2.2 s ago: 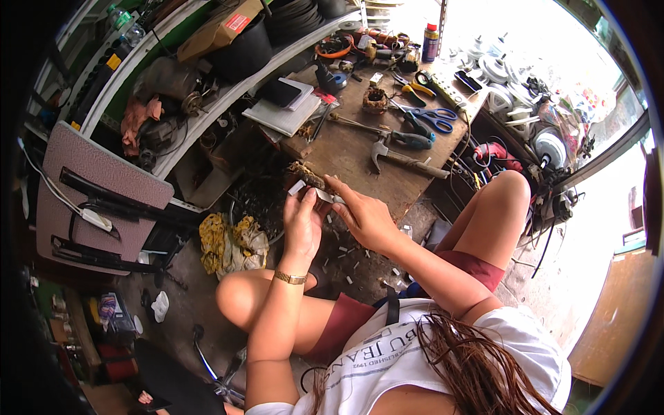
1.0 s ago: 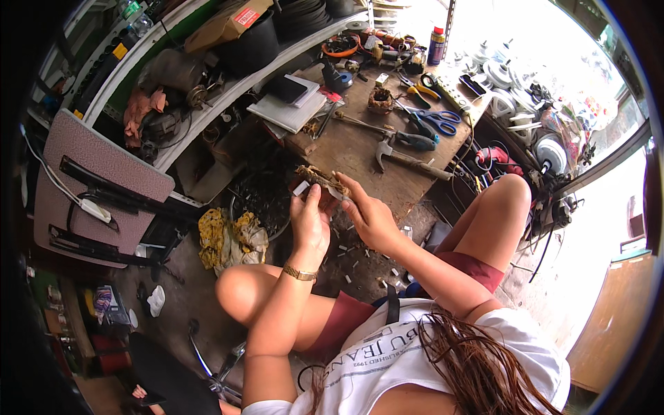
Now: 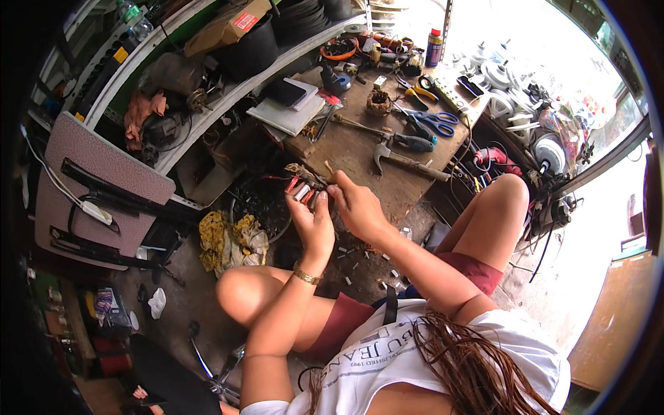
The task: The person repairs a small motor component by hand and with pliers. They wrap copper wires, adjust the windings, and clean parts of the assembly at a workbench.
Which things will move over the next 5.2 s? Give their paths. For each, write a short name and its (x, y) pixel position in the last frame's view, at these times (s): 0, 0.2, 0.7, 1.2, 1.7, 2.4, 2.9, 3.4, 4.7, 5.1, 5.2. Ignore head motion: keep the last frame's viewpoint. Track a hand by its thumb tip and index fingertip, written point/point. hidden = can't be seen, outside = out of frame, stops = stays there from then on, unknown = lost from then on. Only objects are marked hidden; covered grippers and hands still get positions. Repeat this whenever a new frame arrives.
red utility knife: (330, 188) (373, 213) (357, 207) (377, 215) (348, 193) (344, 195) (355, 197) (344, 203) (369, 214) (357, 190) (354, 186)
string-bound copper winding ring: (308, 178) (327, 195) (321, 189) (329, 185) (324, 180) (327, 180) (340, 200) (322, 182) (331, 191) stops
left hand: (319, 192)/(304, 179) (319, 194)/(318, 175) (314, 190)/(318, 178) (305, 182)/(310, 176) (320, 187)/(321, 176) (333, 196)/(327, 179) (334, 199)/(330, 182) (319, 191)/(308, 181) (319, 191)/(318, 176) (318, 186)/(321, 179) (321, 186)/(325, 181)
right hand: (330, 189)/(333, 186) (349, 180)/(344, 193) (352, 189)/(342, 185) (378, 176)/(347, 175) (344, 201)/(340, 167) (343, 202)/(338, 173) (357, 205)/(353, 174) (342, 209)/(345, 176) (354, 184)/(341, 190) (346, 196)/(350, 180) (339, 195)/(350, 188)

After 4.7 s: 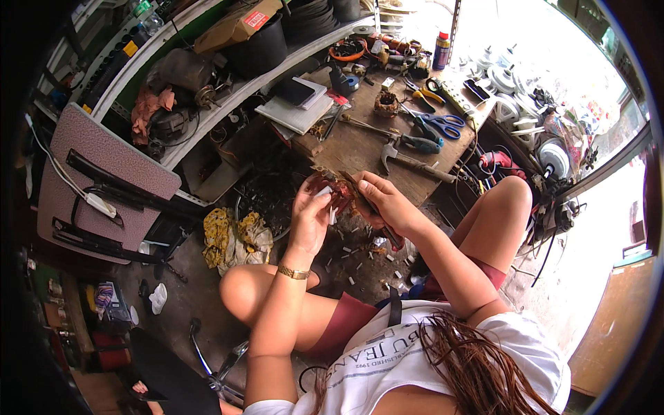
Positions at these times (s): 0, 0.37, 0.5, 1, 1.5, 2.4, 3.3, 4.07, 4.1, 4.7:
red utility knife: (376, 213) (364, 189) (361, 184) (372, 204) (352, 198) (344, 195) (362, 185) (346, 200) (345, 200) (336, 199)
string-bound copper winding ring: (338, 189) (337, 184) (341, 186) (347, 203) (341, 189) (331, 187) (337, 192) (330, 188) (330, 189) (320, 185)
left hand: (327, 189)/(326, 174) (326, 184)/(328, 177) (328, 184)/(332, 179) (326, 188)/(334, 184) (326, 187)/(333, 184) (320, 189)/(325, 187) (328, 190)/(331, 185) (314, 189)/(326, 191) (314, 189)/(326, 192) (308, 192)/(320, 193)
right hand: (362, 182)/(348, 188) (353, 194)/(357, 178) (347, 193)/(357, 186) (353, 185)/(354, 192) (354, 204)/(351, 179) (349, 199)/(343, 176) (345, 186)/(355, 186) (348, 208)/(344, 180) (348, 209)/(344, 181) (340, 206)/(337, 176)

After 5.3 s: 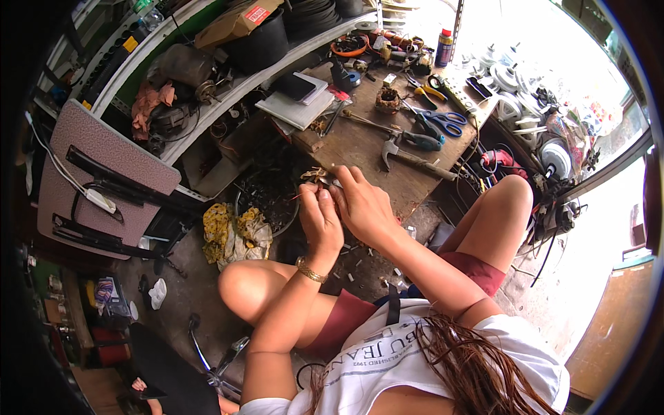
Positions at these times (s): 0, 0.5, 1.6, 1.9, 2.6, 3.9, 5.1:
red utility knife: (334, 184) hidden (368, 179) (341, 182) (366, 189) (377, 189) (362, 185)
string-bound copper winding ring: (316, 178) (327, 171) (358, 138) stops
dark copper wire bundle: hidden hidden (305, 175) (315, 182) (379, 159) stops
copper wire bundle with white insulation: hidden hidden (308, 199) (312, 201) (335, 192) (342, 187) (333, 183)
left hand: (322, 189)/(324, 190) (313, 178)/(320, 183) (302, 174)/(312, 172) (303, 181)/(317, 177) (340, 186)/(334, 175) (335, 185)/(322, 166) (337, 185)/(332, 184)
right hand: (334, 189)/(337, 173) (340, 173)/(337, 170) (351, 186)/(350, 181) (330, 197)/(336, 179) (344, 196)/(345, 187) (352, 195)/(359, 193) (366, 190)/(368, 161)

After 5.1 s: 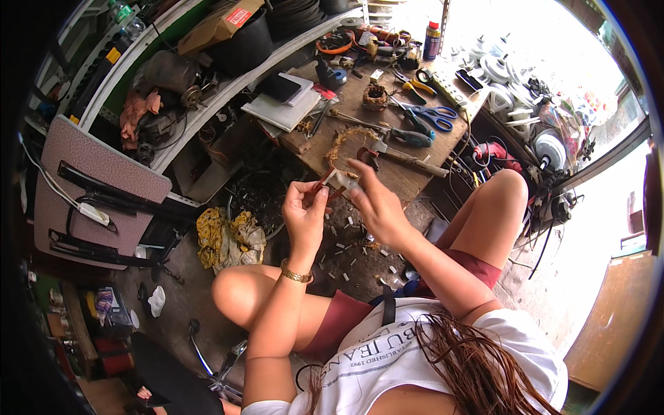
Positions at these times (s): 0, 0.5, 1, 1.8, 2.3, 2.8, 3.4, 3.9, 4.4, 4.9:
red utility knife: (351, 187) (341, 196) (339, 197) (342, 194) (335, 198) (334, 197) (374, 211) (409, 222) (413, 217) (422, 215)
dark copper wire bundle: (366, 157) (366, 157) (366, 157) (366, 157) (366, 157) (366, 157) (366, 157) (366, 157) (370, 159) (326, 170)
copper wire bundle with white insulation: (321, 186) (325, 179) (324, 180) (328, 188) (324, 180) (316, 180) (322, 195) (346, 172) (363, 157) (325, 180)
left hand: (324, 188)/(320, 187) (325, 192)/(321, 189) (329, 197)/(323, 192) (327, 195)/(332, 187) (328, 196)/(325, 192) (329, 198)/(324, 195) (315, 189)/(313, 182) (353, 154)/(348, 144) (363, 159)/(363, 154) (323, 173)/(326, 173)
right hand: (354, 192)/(356, 162) (344, 207)/(342, 166) (341, 206)/(337, 173) (349, 202)/(336, 174) (338, 209)/(328, 175) (337, 206)/(324, 178) (362, 185)/(344, 171) (393, 196)/(384, 187) (408, 190)/(397, 185) (418, 185)/(407, 183)

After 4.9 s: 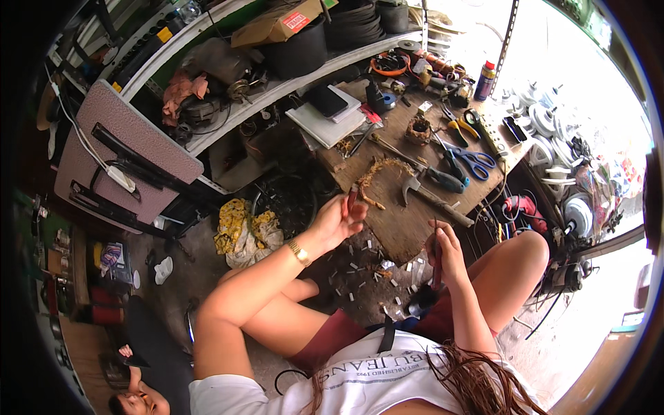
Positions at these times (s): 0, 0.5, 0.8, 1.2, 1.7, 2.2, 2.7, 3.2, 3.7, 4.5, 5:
red utility knife: (437, 259) (441, 262) (456, 237) (446, 205) (400, 225) (397, 239) (393, 247) (391, 246) (392, 247) (395, 254) (405, 254)
string-bound copper winding ring: (377, 170) (377, 170) (377, 170) (375, 175) (380, 219) (367, 223) (351, 276) stops
small copper wire bundle: hidden hidden hidden hidden (362, 213) (358, 223) (360, 228) (369, 231) (363, 235) (371, 240) (384, 228)
left hand: (351, 198)/(354, 199) (207, 155)/(212, 163) (284, 167)/(284, 159) (362, 174)/(354, 168) (365, 237)/(361, 221) (360, 230)/(363, 216) (356, 223)/(358, 214) (362, 227)/(365, 223) (355, 229)/(360, 224) (376, 233)/(373, 231) (350, 234)/(358, 225)
right hand: (440, 230)/(430, 224) (447, 233)/(438, 228) (466, 213)/(454, 203) (439, 193)/(423, 185) (377, 224)/(381, 207) (380, 228)/(376, 223) (375, 232)/(370, 231) (373, 233)/(371, 235) (376, 233)/(372, 236) (383, 235)/(380, 248) (394, 231)/(387, 237)

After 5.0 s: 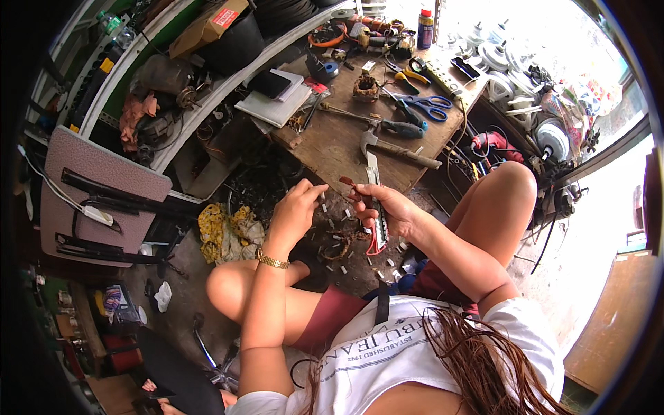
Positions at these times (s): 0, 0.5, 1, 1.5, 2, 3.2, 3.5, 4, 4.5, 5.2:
red utility knife: (377, 207) (374, 194) (355, 192) (354, 198) (354, 200) (369, 207) (364, 208) (399, 215) (396, 180) (416, 108)
small copper wire bundle: (349, 187) (339, 187) (314, 190) (315, 192) (317, 194) (326, 221) (317, 215) hidden hidden hidden
left hand: (318, 202)/(323, 191) (336, 194)/(332, 185) (312, 187)/(321, 175) (305, 185)/(320, 181) (310, 187)/(323, 182) (326, 219)/(324, 201) (314, 217)/(318, 210) (169, 174)/(178, 180) (281, 145)/(279, 135) (366, 103)/(361, 92)
right hand: (360, 187)/(354, 195) (354, 187)/(347, 185) (352, 195)/(347, 178) (355, 209)/(349, 187) (356, 212)/(347, 189) (356, 213)/(355, 203) (353, 221)/(348, 214) (384, 211)/(378, 205) (393, 190)/(388, 181) (426, 111)/(422, 102)

